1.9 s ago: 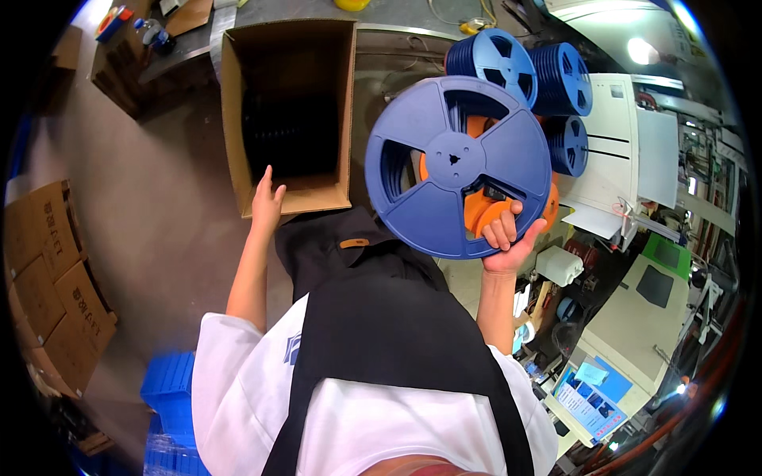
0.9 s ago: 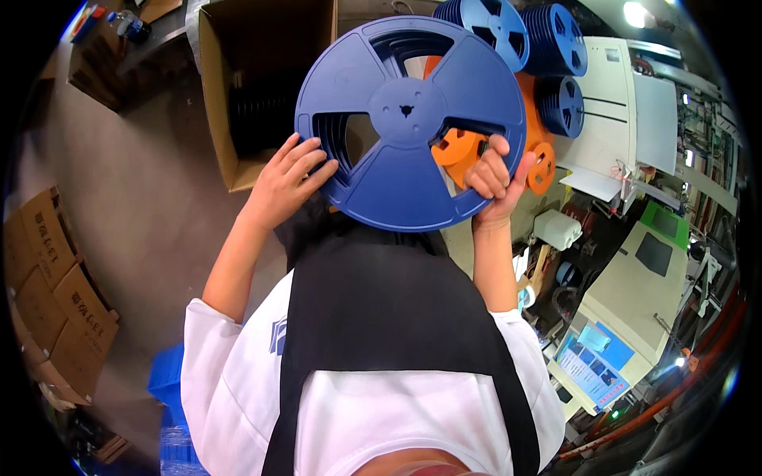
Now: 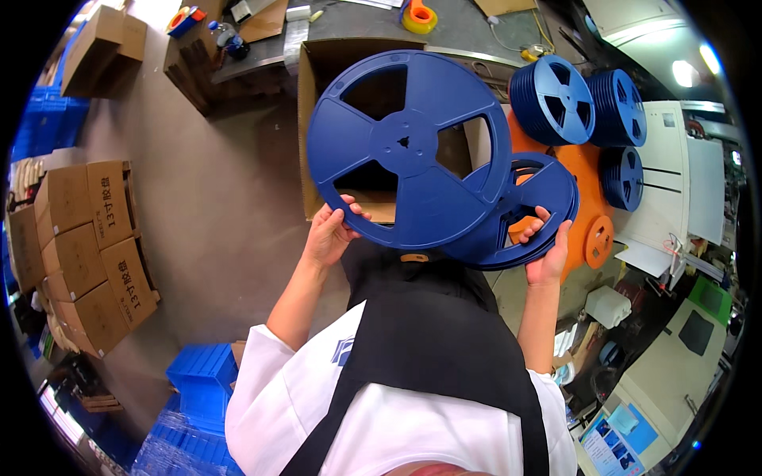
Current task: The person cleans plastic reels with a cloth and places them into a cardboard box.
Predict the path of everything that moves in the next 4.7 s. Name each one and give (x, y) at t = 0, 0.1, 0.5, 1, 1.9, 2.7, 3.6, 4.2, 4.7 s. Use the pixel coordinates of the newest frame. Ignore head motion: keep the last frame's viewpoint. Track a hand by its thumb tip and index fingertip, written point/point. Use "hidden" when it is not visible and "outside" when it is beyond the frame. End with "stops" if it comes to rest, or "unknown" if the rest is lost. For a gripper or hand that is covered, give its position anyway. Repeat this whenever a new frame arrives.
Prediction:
blue plastic reel: (405, 143) (406, 143) (404, 150) (440, 190) (448, 193) (446, 190) (335, 136) hidden hidden
blue plastic reel: (514, 205) (515, 205) (517, 208) (541, 163) (543, 164) (546, 176) (497, 218) (502, 204) (494, 185)
left hand: (337, 210)/(350, 199) (337, 208)/(350, 197) (335, 212)/(346, 201) (368, 221)/(373, 204) (528, 205)/(536, 162) (362, 216)/(361, 187) (304, 178)/(291, 154) (345, 172)/(320, 147) (377, 186)/(385, 161)
right hand: (570, 221)/(540, 211) (567, 221)/(537, 209) (557, 212)/(526, 200) (542, 220)/(517, 196) (543, 219)/(516, 212) (555, 207)/(528, 193) (534, 223)/(518, 213) (563, 239)/(535, 226) (585, 245)/(562, 245)

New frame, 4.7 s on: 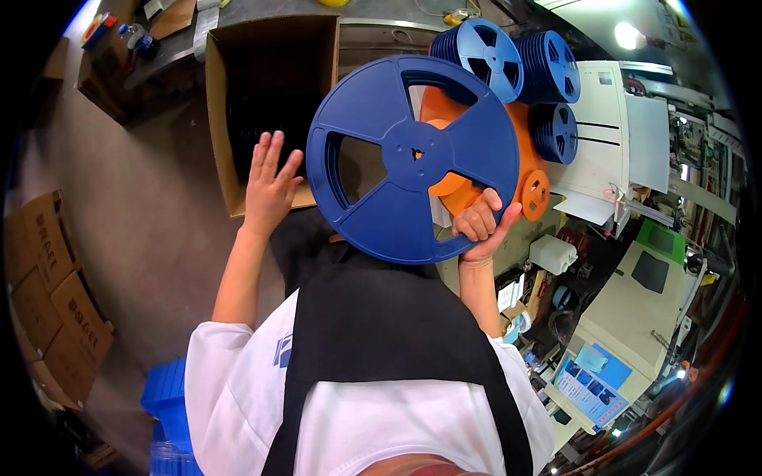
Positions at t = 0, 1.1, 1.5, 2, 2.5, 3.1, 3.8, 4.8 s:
blue plastic reel: (417, 155) (404, 171) (401, 179) (414, 143) (349, 138) (345, 133) (225, 122) hidden
blue plastic reel: hidden hidden hidden hidden (464, 177) (449, 189) (436, 189) (413, 157)
left hand: (293, 173)/(297, 146) (417, 191)/(421, 145) (420, 193)/(431, 156) (343, 216)/(359, 184) (296, 209)/(300, 201) (292, 205)/(298, 197) (240, 167)/(229, 147) (309, 140)/(283, 108)
right hand: (522, 206)/(497, 209) (510, 214)/(479, 230) (505, 211)/(475, 226) (530, 172)/(499, 174) (482, 184)/(471, 187) (492, 192)/(478, 201) (481, 196)/(468, 207) (503, 202)/(483, 213)

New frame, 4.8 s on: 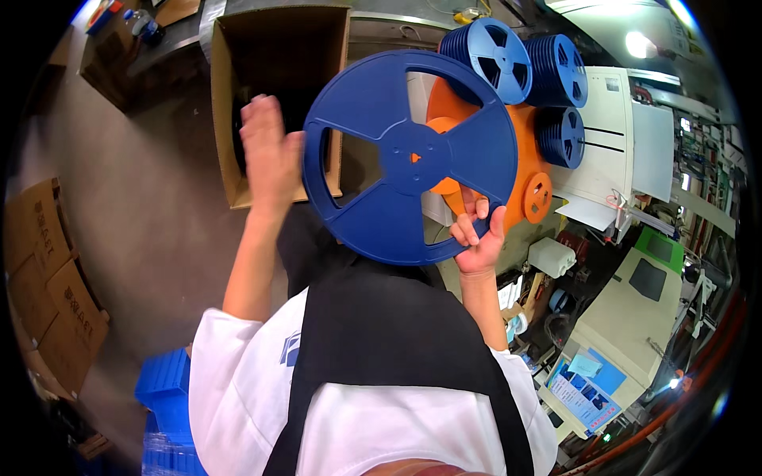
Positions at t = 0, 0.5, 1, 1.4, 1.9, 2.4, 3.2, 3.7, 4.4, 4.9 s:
blue plastic reel: (414, 157) (396, 178) (403, 169) (368, 134) (318, 126) (264, 126) (261, 122) (284, 126) hidden hidden
left hand: (306, 137)/(279, 103) (390, 164)/(374, 118) (335, 161)/(324, 129) (371, 161)/(369, 130) (296, 142)/(345, 133) (253, 146)/(291, 128) (269, 136)/(282, 134) (288, 141)/(284, 137) (260, 180)/(247, 161) (271, 210)/(259, 193)
right hand: (505, 208)/(485, 218) (494, 217)/(470, 232) (503, 203)/(479, 214) (445, 228)/(414, 155) (476, 157)/(465, 145) (371, 128)/(363, 128) (321, 155)/(324, 139) (301, 179)/(305, 164) (314, 164)/(319, 132) (446, 94)/(459, 93)

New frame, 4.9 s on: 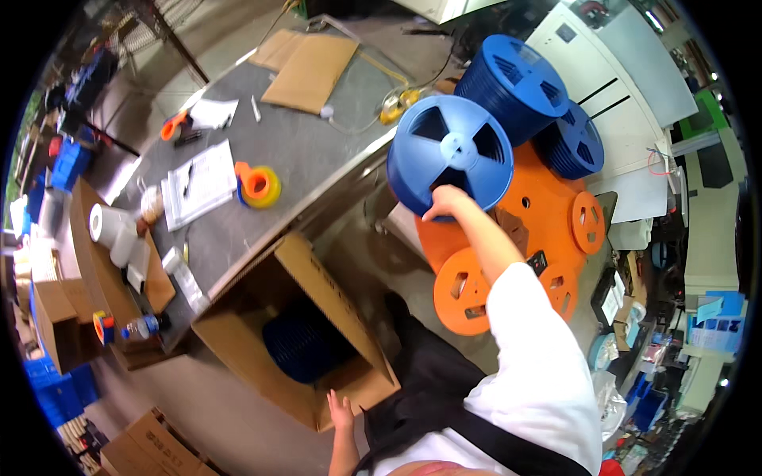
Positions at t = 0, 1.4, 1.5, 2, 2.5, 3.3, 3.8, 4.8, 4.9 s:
stack of blue plastic reels: (450, 158) (324, 412) (318, 427) (305, 423) (317, 424) (333, 405) (356, 415) (405, 385) (410, 382)
blue plastic reel: (456, 149) (322, 403) (315, 421) (299, 418) (308, 421) (307, 402) (256, 423) (291, 341) (301, 324)
blue plastic reel: hidden hidden hidden hidden hidden hidden (340, 409) (395, 374) (402, 372)
left hand: (347, 399)/(330, 389) (237, 429)/(211, 415) (259, 426)/(219, 414) (326, 437)/(284, 412) (353, 451)/(320, 425) (318, 423)/(296, 402) (271, 445)/(279, 423) (297, 348)/(305, 342) (305, 331)/(313, 325)
right hand: (425, 222)/(438, 204) (459, 415)/(432, 410) (446, 432)/(418, 428) (413, 451)/(389, 434) (419, 451)/(397, 436) (405, 429)/(399, 409) (420, 425)/(396, 407) (482, 396)/(463, 381) (486, 395)/(468, 380)

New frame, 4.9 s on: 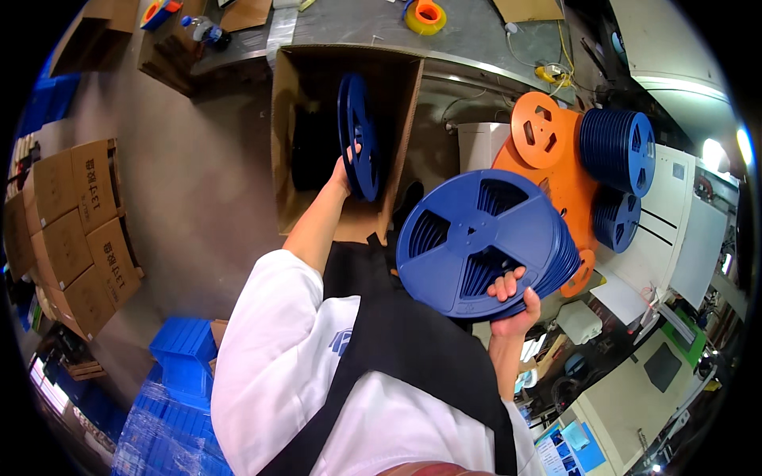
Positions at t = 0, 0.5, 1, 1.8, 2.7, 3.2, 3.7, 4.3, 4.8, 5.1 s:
stack of blue plastic reels: (483, 243) (489, 243) (480, 222) (459, 239) (465, 241) (473, 245) (481, 246) (485, 230) (464, 214) (444, 234)
blue plastic reel: (358, 137) (373, 149) hidden hidden hidden hidden hidden hidden hidden hidden
blue plastic reel: (472, 232) (478, 235) (480, 215) (448, 222) (320, 173) (322, 156) (360, 142) hidden hidden hidden
blue plastic reel: hidden hidden hidden hidden (450, 229) (462, 233) (468, 236) (475, 218) (466, 200) (425, 211)
left hand: (359, 145)/(366, 147) (356, 149)/(360, 156) (337, 178)/(337, 163) (396, 192)/(388, 160) (294, 204)/(340, 189) (306, 174)/(338, 165) (358, 145)/(369, 148) (322, 183)/(326, 183) (324, 171)/(320, 144) (416, 240)/(403, 190)
right hand: (530, 292)/(519, 273) (532, 291)/(522, 274) (554, 297)/(544, 283) (544, 307)/(528, 291) (519, 279)/(507, 259) (526, 287)/(516, 268) (524, 285)/(514, 268) (546, 283)/(537, 270) (551, 298)/(542, 285) (507, 302)/(492, 281)

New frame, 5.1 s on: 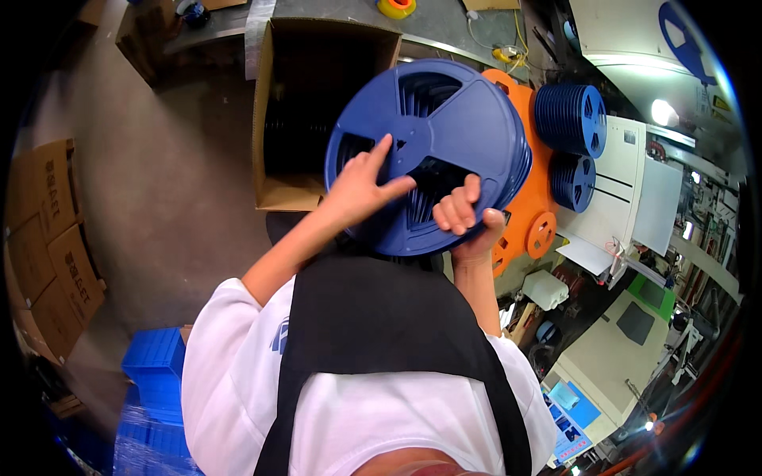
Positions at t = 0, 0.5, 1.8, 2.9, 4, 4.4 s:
stack of blue plastic reels: (426, 157) (438, 178) (447, 200) (434, 161) (430, 163) (436, 187)
blue plastic reel: (405, 145) (322, 114) (321, 116) hidden hidden hidden
blue plastic reel: hidden hidden (436, 194) (436, 158) (340, 135) (309, 120)
left hand: (394, 180)/(379, 136) (299, 133)/(347, 127) (322, 117)/(328, 130) (302, 109)/(297, 87) (330, 165)/(344, 140) (286, 142)/(335, 130)
right hand: (492, 213)/(474, 198) (485, 201)/(470, 181) (496, 233)/(486, 217) (538, 227)/(516, 228) (478, 187)/(451, 168) (494, 193)/(480, 186)

